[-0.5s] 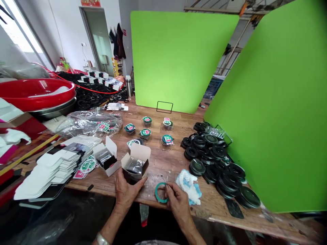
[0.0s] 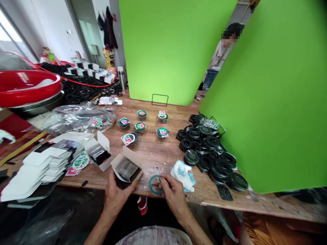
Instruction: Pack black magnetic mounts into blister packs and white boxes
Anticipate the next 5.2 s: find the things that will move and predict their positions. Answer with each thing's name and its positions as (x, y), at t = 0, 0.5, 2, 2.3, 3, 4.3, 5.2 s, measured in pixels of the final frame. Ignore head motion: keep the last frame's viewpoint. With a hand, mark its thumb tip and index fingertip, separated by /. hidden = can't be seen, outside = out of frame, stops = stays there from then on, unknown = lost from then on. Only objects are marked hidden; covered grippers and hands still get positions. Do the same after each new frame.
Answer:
teal plastic ring: (156, 184) (151, 172) stops
open white box with black side: (126, 169) (128, 162) (117, 153) stops
white and blue cloth: (183, 176) (185, 166) (181, 171) (181, 171) (181, 171) (177, 174) (194, 163)
round black magnetic mount: (192, 158) (192, 158) (192, 158) (187, 157) (173, 152) (137, 185) (167, 181)
left hand: (135, 178)/(116, 165) (127, 192)/(115, 182) unknown
right hand: (160, 176)/(155, 176) (174, 176)/(173, 171) (126, 169)/(134, 148) (189, 158)/(188, 151) (169, 157)/(171, 146) (178, 167)/(175, 166) (163, 183)/(164, 168)

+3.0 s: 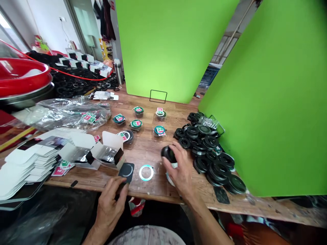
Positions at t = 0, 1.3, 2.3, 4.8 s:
white and blue cloth: (170, 178) (173, 176) (190, 164) (190, 164)
round black magnetic mount: (169, 154) (129, 189) (162, 183) (166, 173)
left hand: (126, 186)/(127, 180) (134, 194)/(127, 175) (146, 201)/(142, 179) (140, 182)/(139, 181)
right hand: (165, 159)/(167, 146) (174, 169)/(171, 167) (158, 185)/(160, 170) (162, 179)/(167, 163)

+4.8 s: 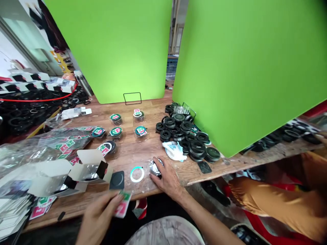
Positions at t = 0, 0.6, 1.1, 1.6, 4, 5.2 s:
teal plastic ring: (137, 174) (137, 174) (137, 174) (141, 182) hidden hidden
round black magnetic mount: (156, 167) (151, 166) (151, 164) stops
red and green sticker card: (123, 204) (146, 161) (147, 158) (148, 161) stops
left hand: (130, 185)/(130, 184) (147, 157)/(144, 159) (121, 185)/(125, 183) (120, 198)/(123, 194) outside unknown
right hand: (154, 173)/(153, 158) (150, 172)/(154, 150) (149, 169)/(145, 161) (136, 202)/(133, 190) unknown

